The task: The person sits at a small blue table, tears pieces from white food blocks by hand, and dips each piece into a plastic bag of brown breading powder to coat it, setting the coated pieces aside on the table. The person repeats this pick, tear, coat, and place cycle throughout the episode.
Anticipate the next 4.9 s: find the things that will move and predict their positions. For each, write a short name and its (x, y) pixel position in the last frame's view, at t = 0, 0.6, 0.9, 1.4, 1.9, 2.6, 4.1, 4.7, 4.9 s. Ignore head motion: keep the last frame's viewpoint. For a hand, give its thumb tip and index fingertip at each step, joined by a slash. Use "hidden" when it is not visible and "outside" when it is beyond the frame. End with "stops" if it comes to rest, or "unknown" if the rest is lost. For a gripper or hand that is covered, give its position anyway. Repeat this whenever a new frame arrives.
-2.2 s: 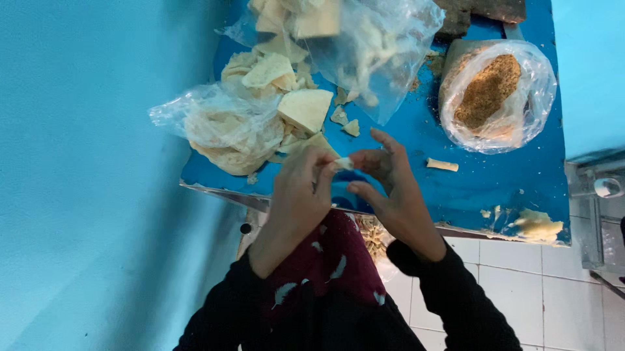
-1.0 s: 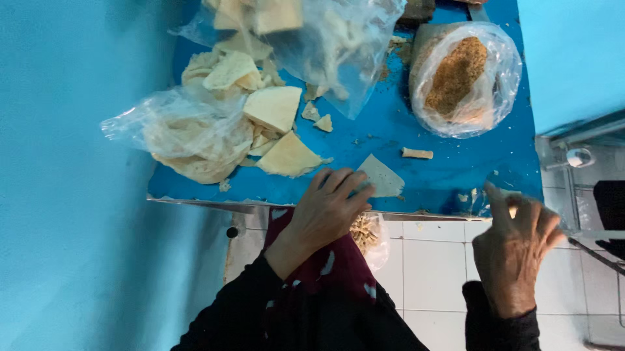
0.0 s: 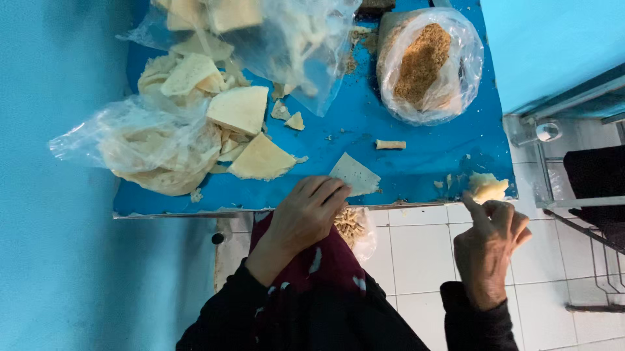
left hand: (344, 204)/(347, 188) (353, 209)/(355, 188) (356, 207)/(356, 186) (355, 208)/(356, 189) (355, 208)/(357, 189) (356, 209)/(357, 188) (340, 184)/(327, 178) stops
right hand: (483, 228)/(462, 199) (381, 172)/(349, 157) (396, 166)/(364, 146) (400, 165)/(373, 143) (405, 157)/(374, 138) (404, 180)/(368, 167) (410, 106)/(422, 76) (412, 202)/(384, 180) (391, 188)/(396, 157)

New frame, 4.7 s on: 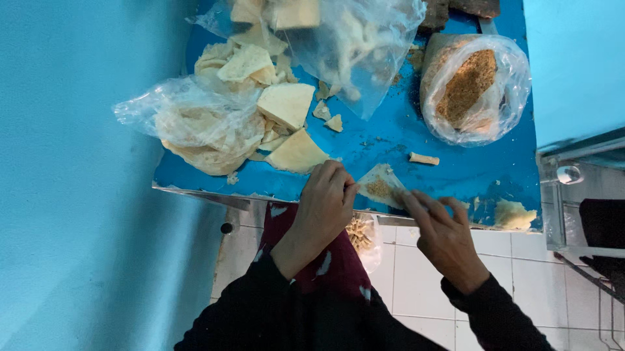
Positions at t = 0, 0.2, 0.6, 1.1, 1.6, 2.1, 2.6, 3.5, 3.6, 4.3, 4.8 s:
thin white pastry wrapper: (382, 185) (381, 186) (382, 185) (383, 176) (382, 174) (383, 176) (381, 185) (423, 168) (430, 167) (435, 170) (435, 170)
left hand: (358, 187)/(348, 186) (361, 187)/(351, 186) (362, 192)/(369, 184) (370, 193)/(373, 187) (367, 196)/(370, 188) (367, 175)/(369, 170) (364, 202)/(365, 196) (289, 166)/(282, 143) (289, 164)/(282, 142) (314, 163)/(291, 131) (312, 168)/(288, 131)
right hand: (429, 219)/(405, 192) (411, 201)/(421, 172) (410, 200)/(416, 164) (387, 202)/(394, 158) (391, 197)/(397, 159) (392, 182)/(398, 143) (392, 197)/(401, 156) (434, 176)/(444, 143) (446, 174)/(448, 141) (318, 145)/(320, 111) (317, 146)/(321, 115)

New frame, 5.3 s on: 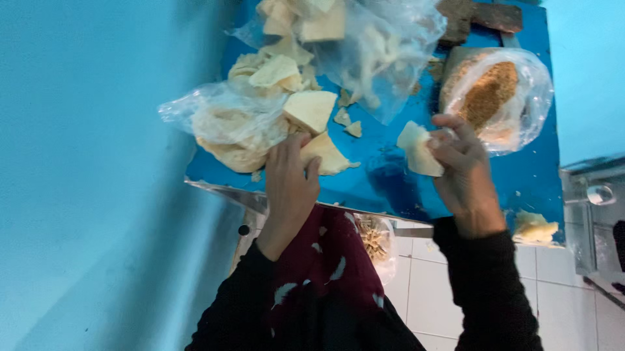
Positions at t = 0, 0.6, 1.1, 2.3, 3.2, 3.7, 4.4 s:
thin white pastry wrapper: (420, 149) (394, 197) stops
left hand: (318, 160)/(306, 136) (375, 221)/(375, 207) (373, 222)/(379, 204) (378, 219)/(382, 204) (378, 218)/(382, 204) (377, 219)/(383, 202) (373, 220)/(379, 203)
right hand: (434, 144)/(438, 118) (530, 247)/(521, 209) (518, 224)/(490, 207) (368, 158)/(368, 122) (427, 201)/(399, 182) (413, 204)/(383, 180) (487, 142)/(474, 122)

